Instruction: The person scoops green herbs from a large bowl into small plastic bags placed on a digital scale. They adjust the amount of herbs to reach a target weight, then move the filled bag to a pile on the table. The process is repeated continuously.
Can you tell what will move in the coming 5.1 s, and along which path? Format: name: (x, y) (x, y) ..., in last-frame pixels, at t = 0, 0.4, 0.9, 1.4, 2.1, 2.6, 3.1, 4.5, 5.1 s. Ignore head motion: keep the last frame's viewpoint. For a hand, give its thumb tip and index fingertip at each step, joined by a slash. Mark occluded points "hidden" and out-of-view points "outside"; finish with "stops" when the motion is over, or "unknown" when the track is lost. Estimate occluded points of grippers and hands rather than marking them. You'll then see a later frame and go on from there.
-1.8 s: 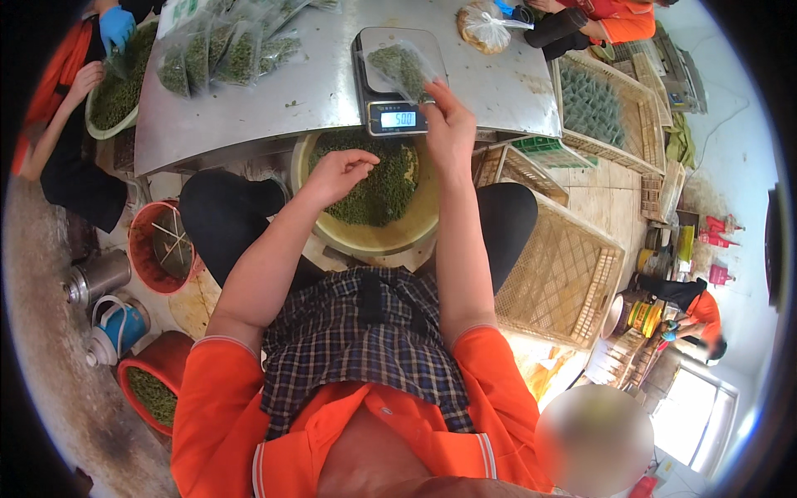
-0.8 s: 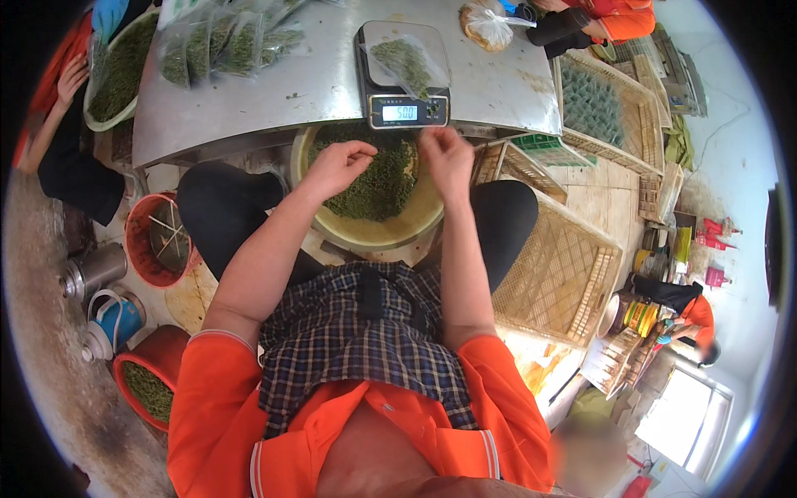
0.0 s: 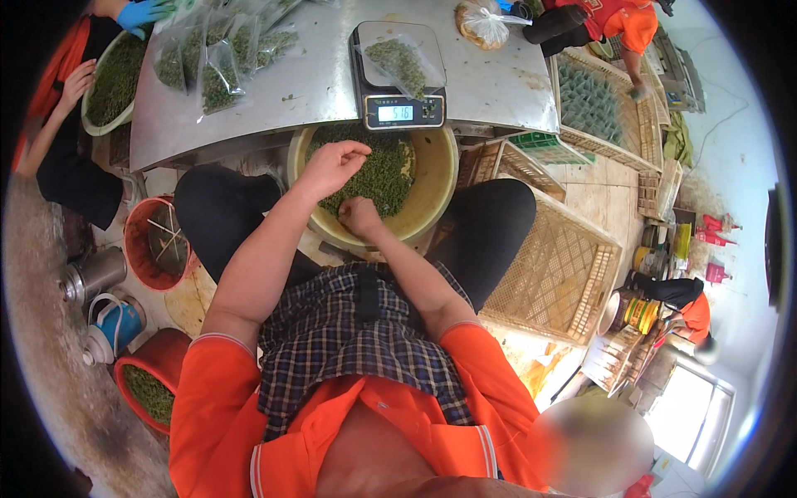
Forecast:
small clear plastic bag of green herbs: (398, 65) (398, 65) (398, 65) (398, 65) (384, 67) (390, 164) (394, 200) hidden hidden
small clear plastic bag of green herbs: (220, 82) (220, 82) (220, 82) (220, 82) (220, 82) (220, 82) (220, 82) (213, 74) (404, 66)
left hand: (360, 160)/(366, 152) (365, 163)/(369, 153) (362, 162)/(369, 154) (361, 161)/(366, 152) (364, 162)/(369, 153) (397, 182)/(396, 140) (404, 215)/(407, 176) (207, 69)/(193, 72) (396, 62)/(412, 56)
right hand: (343, 215)/(345, 210) (412, 137)/(413, 132) (435, 120)/(432, 106) (376, 214)/(379, 212) (412, 107)/(409, 93) (400, 156)/(389, 144) (396, 223)/(396, 200) (521, 257)/(523, 258) (414, 143)/(416, 125)

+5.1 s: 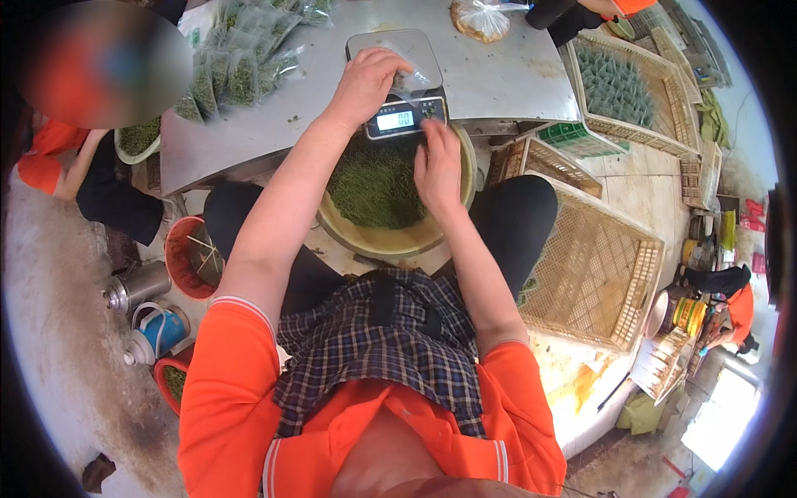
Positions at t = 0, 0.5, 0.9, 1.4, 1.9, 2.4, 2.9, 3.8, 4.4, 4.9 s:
left hand: (391, 70)/(406, 61) (318, 99)/(326, 89) (328, 104)/(336, 96) (385, 166)/(396, 163) (384, 150)/(391, 146) (399, 152)/(407, 151) (403, 168)/(403, 168) (400, 185)/(399, 177) (390, 180)/(396, 169) (328, 118)/(335, 100)
right hand: (424, 148)/(423, 130) (370, 221)/(376, 214) (372, 219)/(378, 211) (404, 180)/(404, 176) (431, 93)/(434, 85) (410, 151)/(410, 147) (434, 91)/(435, 79) (420, 172)/(421, 168) (456, 102)/(451, 87) (464, 125)/(459, 109)

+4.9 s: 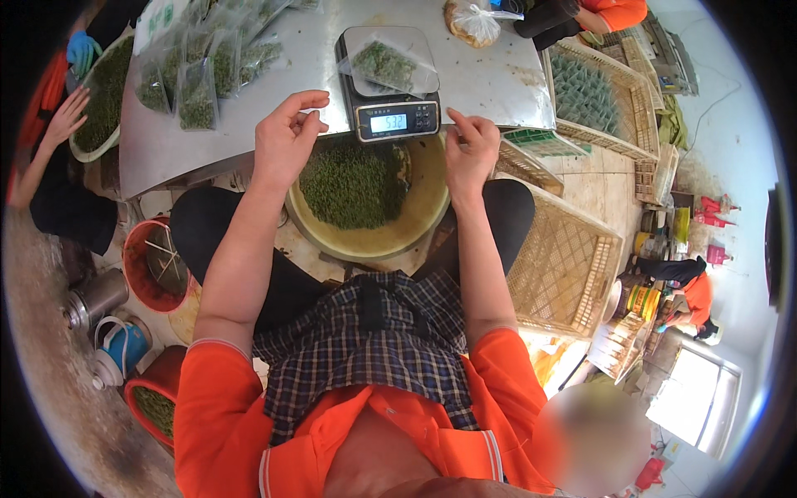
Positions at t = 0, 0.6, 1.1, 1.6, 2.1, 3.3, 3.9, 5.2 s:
small clear plastic bag of green herbs: (386, 66) (350, 133) (394, 178) (496, 210) hidden hidden hidden hidden
left hand: (316, 117)/(325, 97) (360, 149)/(356, 108) (394, 196)/(392, 161) (413, 203)/(434, 148) (368, 192)/(374, 178) (342, 104)/(353, 93) (364, 167)/(368, 173) (370, 178)/(375, 177)
right hand: (452, 130)/(450, 114) (383, 145)/(377, 129) (393, 210)/(399, 196) (515, 246)/(523, 239) (480, 297)/(485, 298) (335, 227)/(333, 216) (358, 192)/(357, 185) (414, 168)/(418, 156)

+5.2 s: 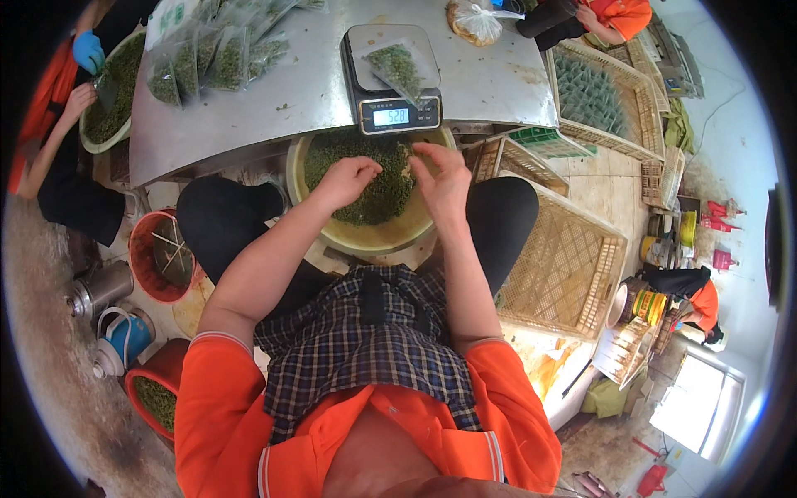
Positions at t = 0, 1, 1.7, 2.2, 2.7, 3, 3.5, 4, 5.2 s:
small clear plastic bag of green herbs: (396, 70) (359, 165) (555, 237) hidden hidden hidden hidden hidden hidden
small clear plastic bag of green herbs: (225, 65) (225, 65) (225, 65) (225, 65) (251, 49) (395, 74) (384, 68) (384, 68) (340, 177)
left hand: (374, 173)/(380, 172) (372, 185)/(372, 152) (437, 190)/(452, 160) (302, 107)/(292, 92) (286, 38)/(290, 30) (388, 71)/(402, 61) (335, 137)/(343, 127) (370, 164)/(378, 171) (359, 191)/(361, 163)
right hand: (417, 162)/(421, 150) (398, 195)/(392, 178) (554, 247)/(558, 243) (504, 277)/(505, 280) (486, 180)/(486, 168) (373, 204)/(372, 199) (337, 215)/(343, 213) (370, 188)/(370, 179) (387, 205)/(382, 181)

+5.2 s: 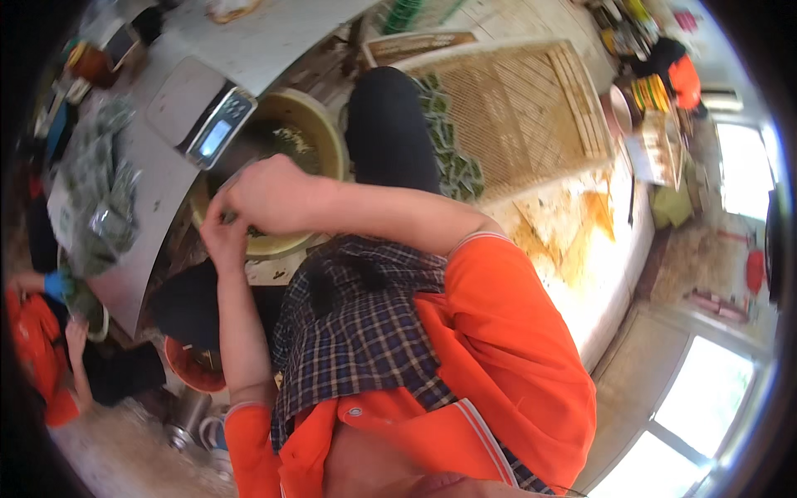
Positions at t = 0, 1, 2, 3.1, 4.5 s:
small clear plastic bag of green herbs: (110, 234) (110, 234) (178, 110) stops
left hand: (250, 207)/(233, 187) (161, 223)/(151, 221) (174, 136)/(173, 114) (253, 181)/(255, 176) (230, 182)/(230, 171)
right hand: (249, 213)/(231, 199) (471, 139)/(479, 138) (291, 225)/(295, 218) (266, 155)/(263, 160) (284, 226)/(289, 219)

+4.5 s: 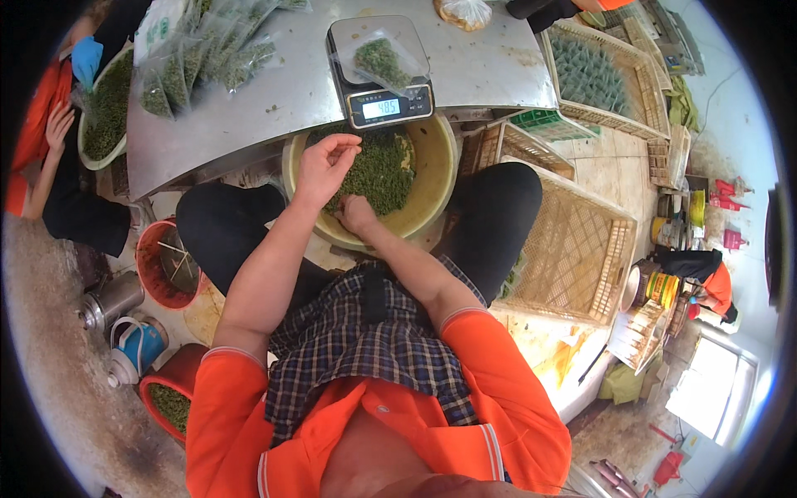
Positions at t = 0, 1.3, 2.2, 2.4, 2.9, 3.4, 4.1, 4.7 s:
small clear plastic bag of green herbs: (381, 62) (381, 62) (381, 62) (381, 62) (381, 62) (381, 62) (376, 174) (460, 199)
left hand: (351, 151)/(357, 142) (350, 152)/(356, 143) (359, 151)/(365, 149) (358, 149)/(377, 161) (363, 165)/(366, 154) (361, 161)/(364, 149) (392, 195)/(388, 158) (461, 199)/(478, 165)
right hand: (337, 214)/(344, 211) (340, 215)/(344, 211) (426, 114)/(427, 108) (378, 170)/(378, 158) (429, 130)/(431, 117) (418, 117)/(421, 108) (387, 196)/(391, 180) (481, 205)/(483, 193)

